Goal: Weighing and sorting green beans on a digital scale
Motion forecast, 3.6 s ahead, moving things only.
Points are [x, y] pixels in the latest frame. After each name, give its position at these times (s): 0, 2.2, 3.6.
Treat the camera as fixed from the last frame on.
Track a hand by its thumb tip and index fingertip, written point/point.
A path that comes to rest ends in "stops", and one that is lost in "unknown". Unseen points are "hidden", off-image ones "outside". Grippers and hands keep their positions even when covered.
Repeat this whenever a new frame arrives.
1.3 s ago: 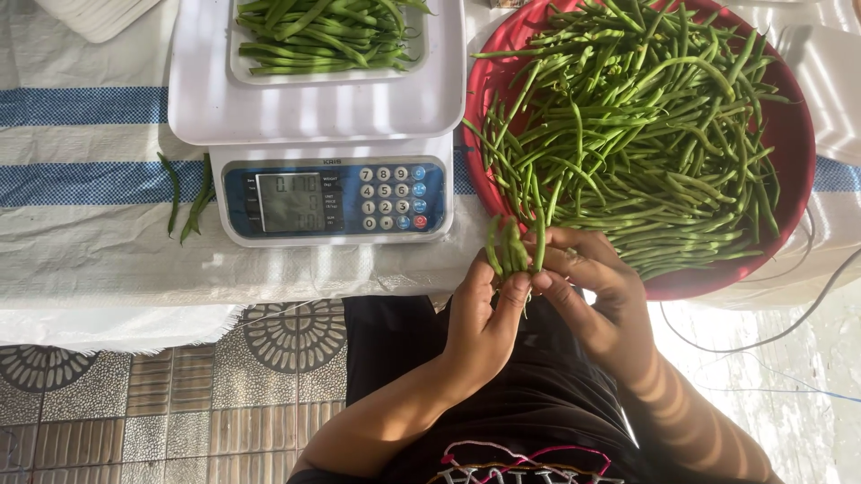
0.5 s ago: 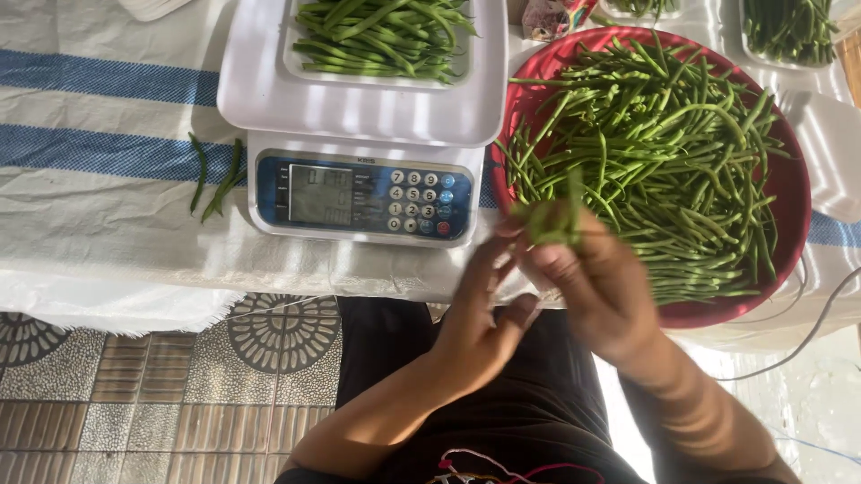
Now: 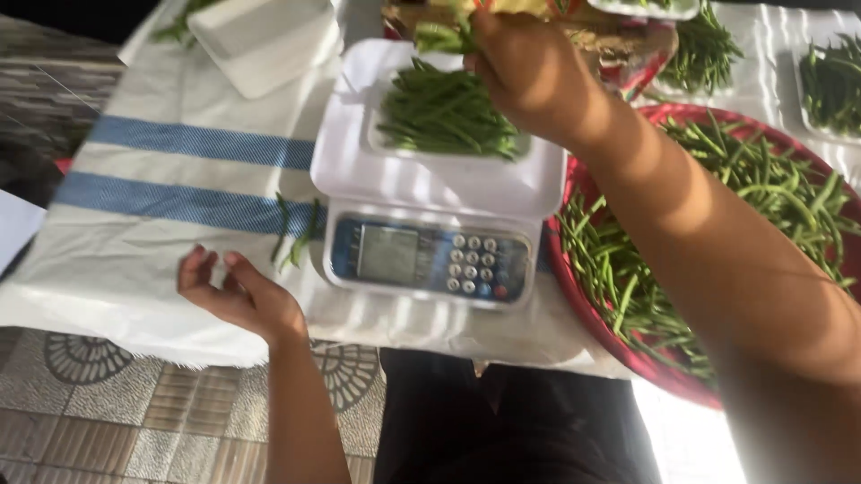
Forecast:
left hand: [225, 259]/[206, 255] [234, 250]/[224, 242] [439, 294]/[426, 286]
right hand: [474, 57]/[477, 20] [497, 186]/[503, 103] [782, 320]/[770, 304]

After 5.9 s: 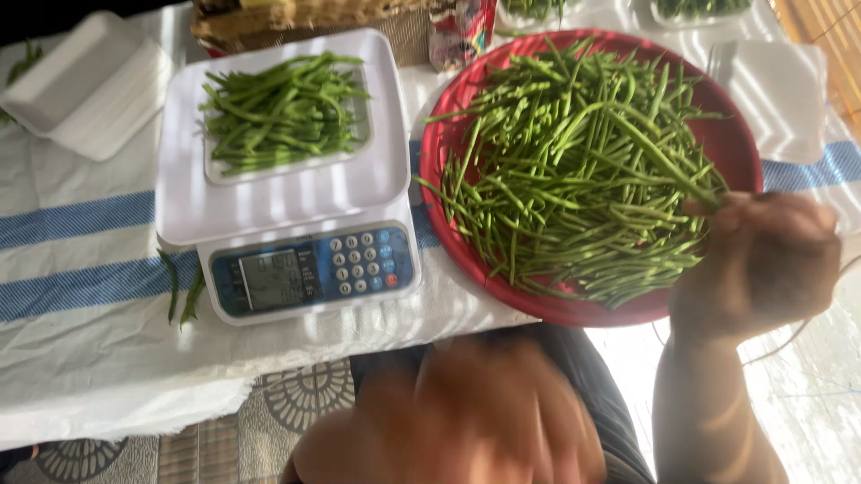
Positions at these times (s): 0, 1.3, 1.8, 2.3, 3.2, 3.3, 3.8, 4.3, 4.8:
small bunch of green beans: [679, 175] [526, 240] [465, 266] [121, 442] [403, 301] [416, 293] [464, 242] [468, 269] [455, 268]
left hand: [448, 318]/[521, 394] [508, 223]/[539, 208] [456, 262]/[476, 254] [61, 473]/[71, 436] [391, 284]/[415, 281] [399, 265]/[428, 269] [470, 245]/[495, 230] [475, 270]/[488, 259] [461, 268]/[474, 258]
right hand: [732, 201]/[750, 220] [569, 238]/[567, 237] [555, 288]/[554, 262] [682, 159]/[661, 145] [597, 115]/[611, 116] [617, 80]/[622, 92] [512, 245]/[503, 233] [512, 209]/[511, 213] [635, 126]/[633, 130]

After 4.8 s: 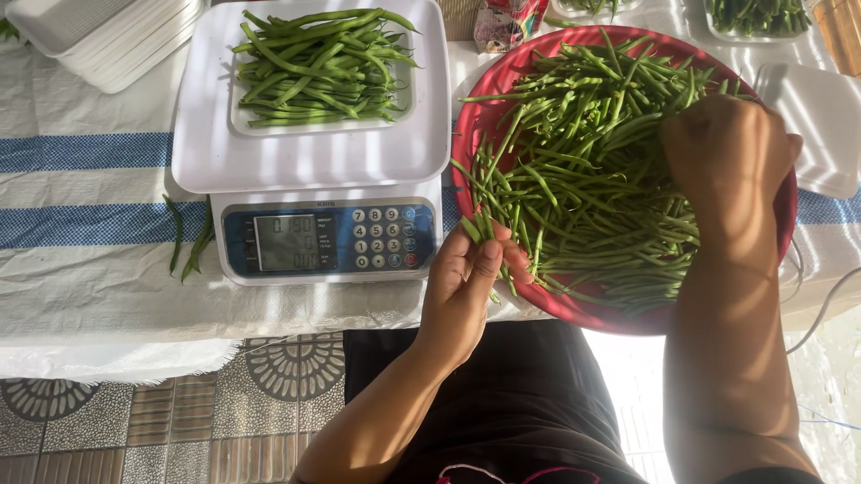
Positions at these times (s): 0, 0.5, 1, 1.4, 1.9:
small bunch of green beans: [487, 245] [490, 244] [486, 248] [471, 242] [409, 260]
left hand: [494, 245]/[507, 237] [496, 247]/[509, 239] [488, 235]/[506, 232] [461, 233]/[479, 218] [413, 260]/[431, 247]
right hand: [681, 125]/[676, 130] [687, 126]/[678, 130] [701, 143]/[683, 153] [515, 266]/[526, 272] [437, 282]/[419, 247]

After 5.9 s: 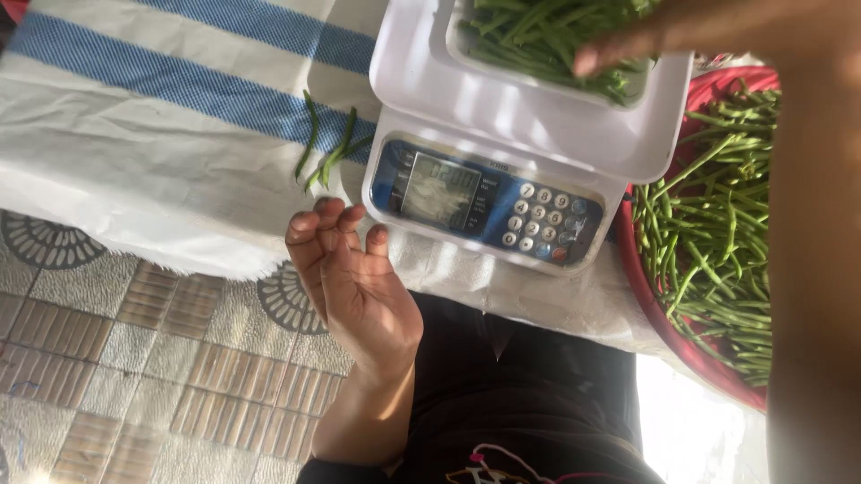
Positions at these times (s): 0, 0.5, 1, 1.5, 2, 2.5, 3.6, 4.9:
white foam tray filled with green beans: [552, 43] [588, 19] [605, 13] outside outside outside outside outside
left hand: [341, 243]/[314, 226] [309, 255]/[285, 242] unknown

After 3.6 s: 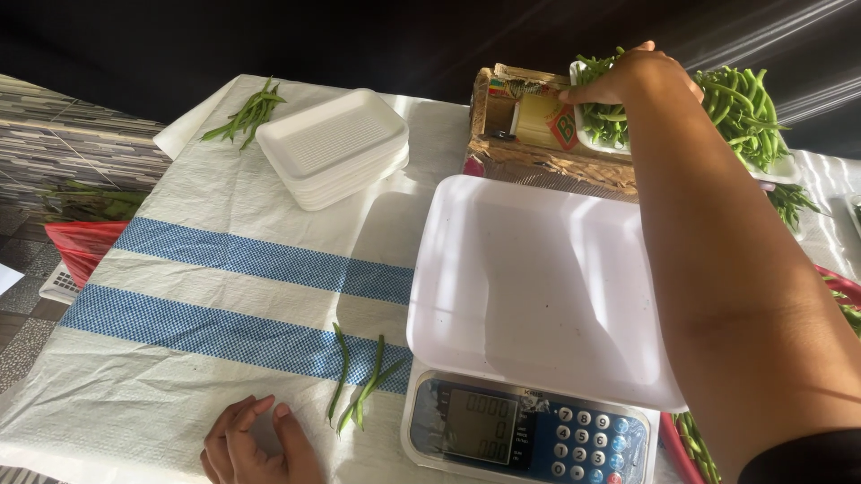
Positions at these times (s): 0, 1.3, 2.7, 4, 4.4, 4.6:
white foam tray filled with green beans: [616, 110] [619, 110] [650, 98] [663, 100] [673, 98] [676, 100]
left hand: [279, 404]/[268, 403] [281, 404]/[271, 404] [556, 102]/[559, 109] [603, 72]/[603, 82] [623, 83]/[616, 75] [634, 79]/[610, 78]
right hand: [555, 98]/[655, 42] [558, 101]/[622, 74] [611, 78]/[618, 58] [660, 63]/[634, 52] [685, 54]/[647, 43] [698, 55]/[656, 39]

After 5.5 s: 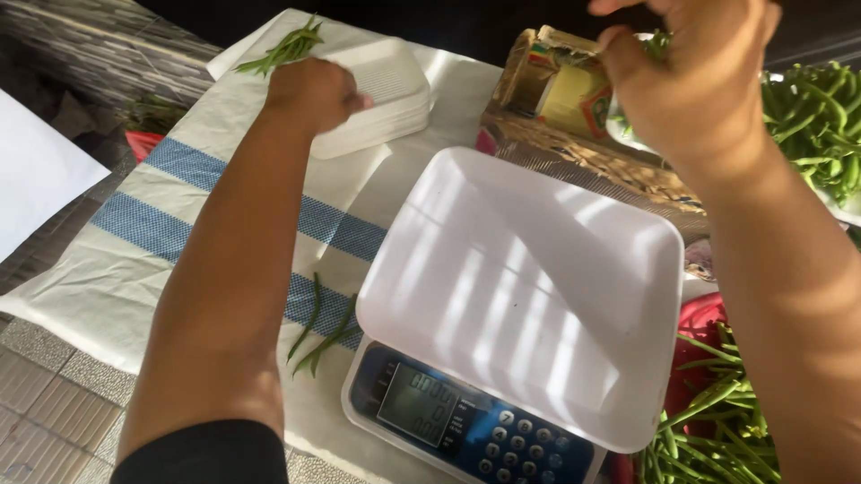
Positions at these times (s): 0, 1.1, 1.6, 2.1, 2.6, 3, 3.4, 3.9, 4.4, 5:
empty white foam tray: [370, 81] [524, 299] [552, 342] stops
left hand: [369, 88]/[346, 99] [447, 310]/[461, 330] outside outside outside outside outside outside outside outside
right hand: [599, 43]/[579, 18] outside outside outside outside outside outside outside outside outside

